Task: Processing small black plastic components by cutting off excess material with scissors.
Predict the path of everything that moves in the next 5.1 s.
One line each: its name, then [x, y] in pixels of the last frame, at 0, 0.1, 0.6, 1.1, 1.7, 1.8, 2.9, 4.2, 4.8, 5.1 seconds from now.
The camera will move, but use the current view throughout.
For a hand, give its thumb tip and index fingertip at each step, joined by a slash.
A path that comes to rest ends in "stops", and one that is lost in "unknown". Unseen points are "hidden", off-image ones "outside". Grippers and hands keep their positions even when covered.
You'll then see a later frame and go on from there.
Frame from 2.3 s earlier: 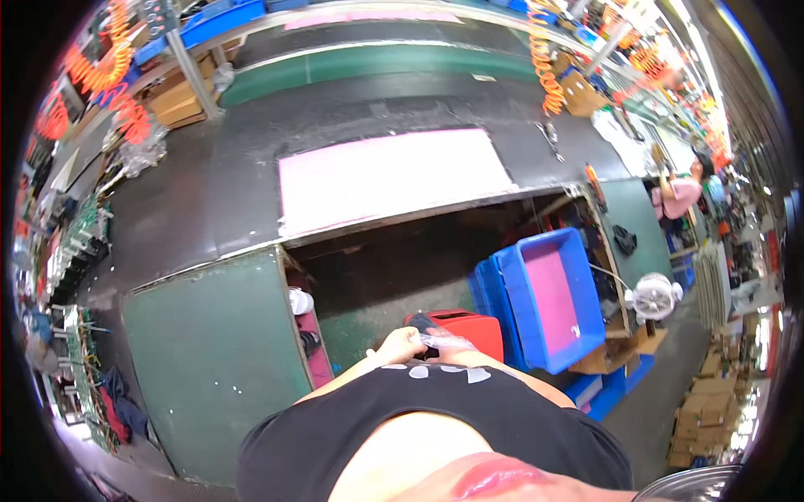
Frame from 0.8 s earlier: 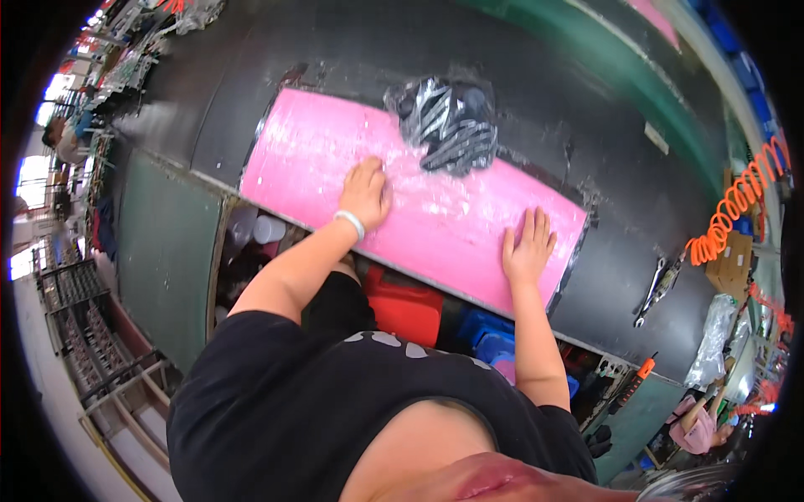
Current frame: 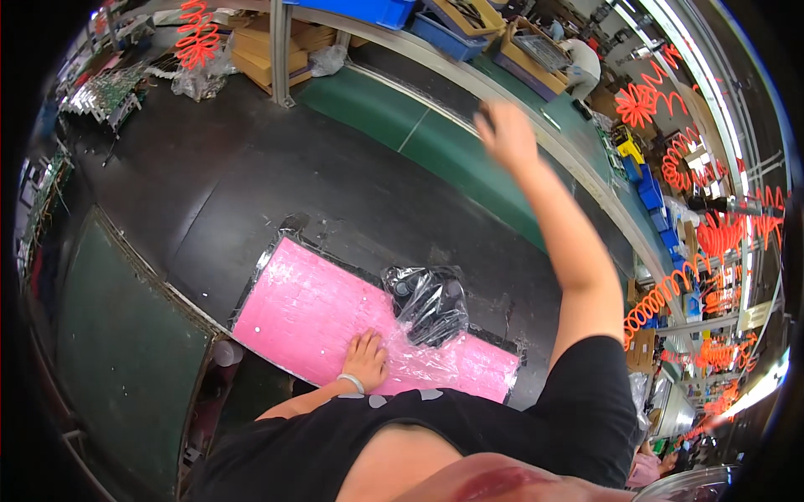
clear plastic bag: [427, 316] [427, 316] [427, 316] [427, 316] [427, 316] [427, 316] [426, 343] [441, 311] [438, 302] [428, 324]
black scissors: hidden hidden [453, 1] [469, 69] [486, 296] [485, 309] [490, 315] stops
bunch of black plastic caps: [430, 305] [430, 305] [430, 305] [430, 305] [430, 305] [430, 305] [430, 305] [426, 314] [430, 324] [430, 341]
left hand: [385, 365]/[383, 351] [387, 365]/[385, 352] [390, 362]/[387, 357] [390, 365]/[389, 352] [384, 361]/[381, 343] [385, 357]/[381, 340] [392, 386]/[390, 384] [395, 309]/[395, 302] [480, 287]/[472, 277] [485, 335]/[482, 327]
right hand: [477, 121]/[485, 106] [457, 47]/[475, 26] outside [461, 66]/[454, 54] [484, 302]/[501, 293] [478, 313]/[495, 301] [438, 403]/[443, 397] [463, 326]/[456, 318] [468, 318]/[466, 312] [455, 335]/[474, 319]

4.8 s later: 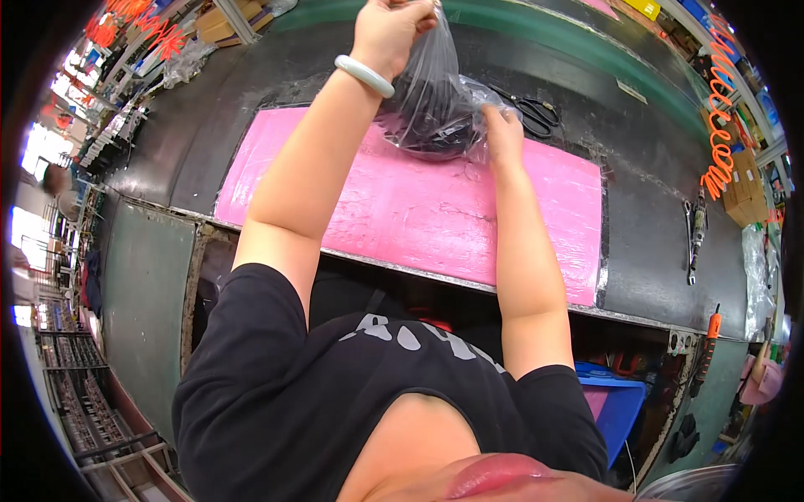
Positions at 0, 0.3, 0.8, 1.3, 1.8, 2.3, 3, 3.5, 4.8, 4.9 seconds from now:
clear plastic bag: [437, 100] [430, 125] [422, 107] [440, 81] [446, 88] [374, 76] [306, 185] [368, 295] hidden hidden
bunch of black plastic caps: [431, 122] [431, 134] [422, 118] [438, 111] [440, 124] [410, 149] [429, 135] stops
left hand: [425, 3]/outside [490, 79]/[479, 69] [370, 65]/[377, 65] outside outside outside [290, 189]/[287, 175] [339, 296]/[340, 284] [267, 195]/[261, 194] [267, 195]/[261, 194]
right hand: [484, 104]/[485, 107] [457, 107]/[477, 82] [481, 93]/[463, 97] [500, 21]/[479, 22] outside [394, 130]/[409, 78] [398, 161]/[409, 122] [409, 155]/[417, 120] [403, 166]/[415, 133] [404, 166]/[415, 133]

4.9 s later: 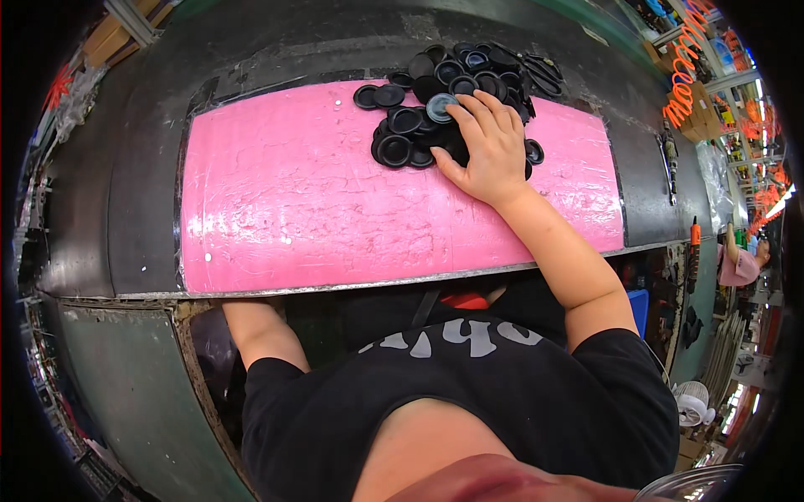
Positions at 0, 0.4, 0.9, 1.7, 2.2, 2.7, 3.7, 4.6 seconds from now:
black scissors: [534, 69] [534, 69] [525, 65] [542, 64] [518, 93] [523, 96] [517, 106] [536, 95]
round black plastic cap: [367, 97] [367, 97] [367, 97] [379, 83] [478, 41] [498, 47] [495, 38] [389, 30]
left hand: [215, 220]/[207, 221] [228, 234]/[216, 231] [334, 321]/[338, 305] [394, 91]/[382, 80] [472, 45]/[465, 30] [475, 57]/[451, 40] [471, 37]/[485, 31] [383, 48]/[372, 38]
right hand: [440, 148]/[453, 107] [436, 148]/[451, 106] [538, 62]/[538, 52] [547, 78]/[548, 52] [513, 117]/[519, 83] [517, 123]/[521, 89] [517, 124]/[501, 118] [525, 103]/[514, 108]

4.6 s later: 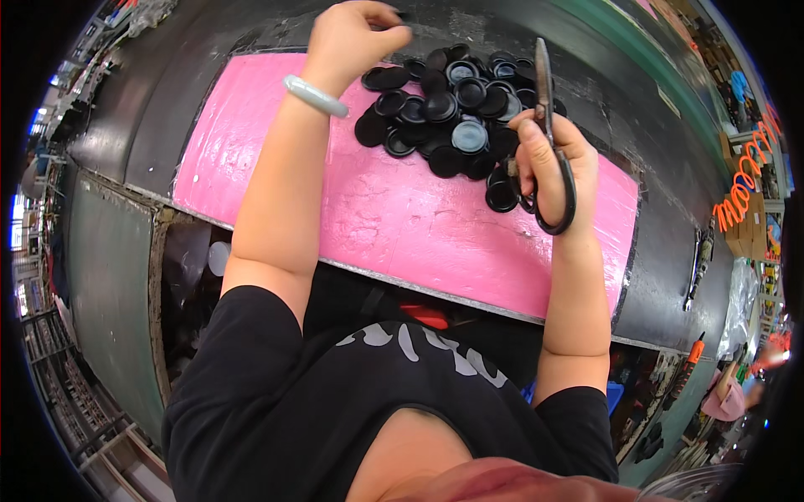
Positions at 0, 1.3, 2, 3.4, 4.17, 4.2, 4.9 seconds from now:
black scissors: [544, 119] [508, 128] [519, 117] [510, 122] [536, 121] [536, 118] [550, 114]
round black plastic cap: [400, 18] [329, 48] stops
round black plastic cap: [393, 78] [495, 61] [495, 51] [489, 43] [392, 4] [365, 10] [337, 46]
left hand: [398, 36]/[393, 24] [470, 64]/[461, 62] [469, 57]/[438, 49] [464, 48]/[497, 48] [400, 23]/[400, 10] [374, 19]/[367, 7] [368, 85]/[369, 72]
right hand: [517, 122]/[508, 126] [484, 143]/[504, 116] [497, 137]/[519, 104] [489, 141]/[483, 130] [502, 129]/[501, 128] [505, 127]/[503, 122] [516, 119]/[519, 104]

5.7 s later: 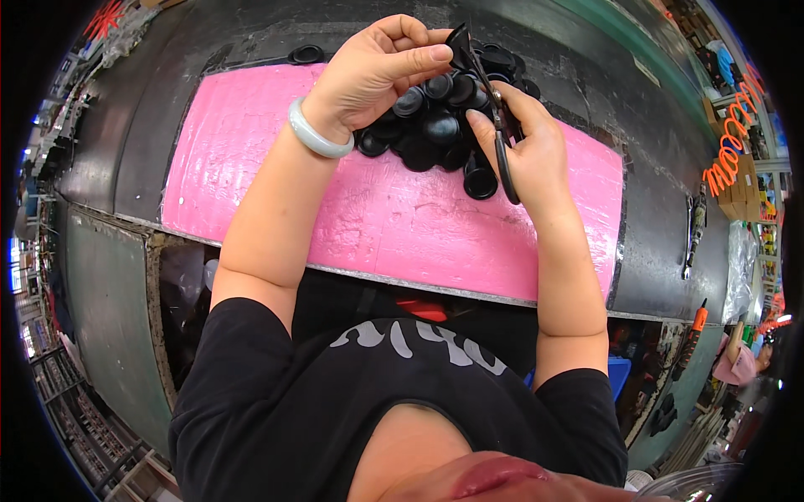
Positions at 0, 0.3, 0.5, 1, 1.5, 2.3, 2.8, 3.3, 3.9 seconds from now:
black scissors: [495, 103] [492, 106] [491, 107] [482, 108] [494, 113] [506, 101] [484, 116] [487, 111] [486, 108]
round black plastic cap: [459, 46] [463, 44] [462, 44] [442, 33] [455, 50] [382, 67] stops
round black plastic cap: hidden hidden hidden hidden hidden [365, 104] [415, 46] [446, 44] [427, 29]
left hand: [439, 46]/[423, 47] [440, 47]/[413, 52] [436, 44]/[429, 40] [428, 30]/[451, 30] [434, 44]/[464, 41] [359, 110]/[349, 91] [408, 64]/[401, 42] [438, 60]/[402, 36] [421, 27]/[433, 22]
right hand: [471, 119]/[490, 89] [472, 121]/[484, 98] [474, 119]/[484, 108] [457, 127]/[457, 117] [468, 122]/[466, 125] [477, 107]/[479, 110] [460, 124]/[475, 100] [463, 127]/[478, 97] [460, 125]/[467, 116]

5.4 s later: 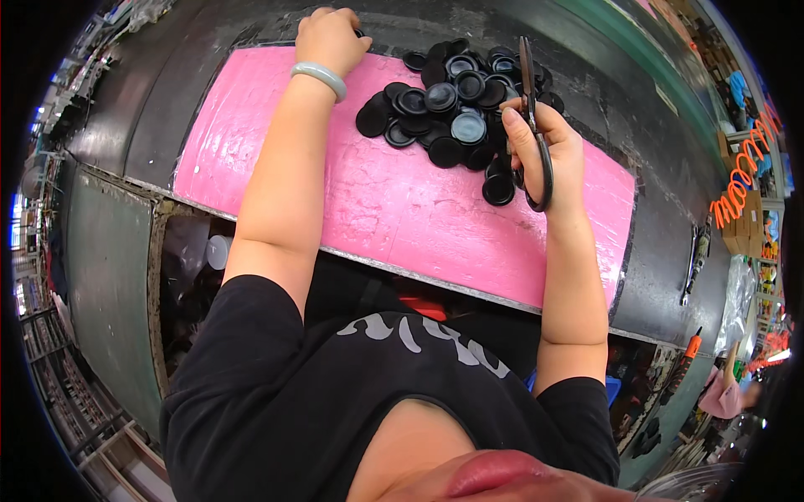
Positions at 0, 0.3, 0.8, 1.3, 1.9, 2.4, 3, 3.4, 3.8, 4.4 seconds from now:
black scissors: [529, 107] [527, 108] [508, 115] [522, 112] [513, 118] [507, 116] [512, 118] [520, 113] [521, 116] [488, 100]
round black plastic cap: hidden [415, 62] [473, 55] [499, 55] [489, 49] [475, 34] [485, 59] [380, 19] hidden hidden
round black plastic cap: hidden hidden hidden hidden hidden hidden hidden [408, 48] [408, 48] [429, 21]
left hand: [362, 35]/[350, 24] [404, 70]/[409, 58] [460, 39]/[459, 46] [483, 54]/[459, 33] [480, 45]/[468, 26] [456, 27]/[482, 29] [464, 46]/[490, 56] [381, 32]/[377, 22] [396, 35]/[405, 15] [398, 20]/[413, 23]
right hand: [502, 112]/[501, 113] [500, 115]/[502, 114] [487, 130]/[504, 108] [495, 128]/[519, 98] [499, 127]/[508, 117] [485, 130]/[485, 127] [487, 131]/[486, 132] [492, 119]/[497, 118] [492, 121]/[498, 114] [480, 125]/[496, 109]

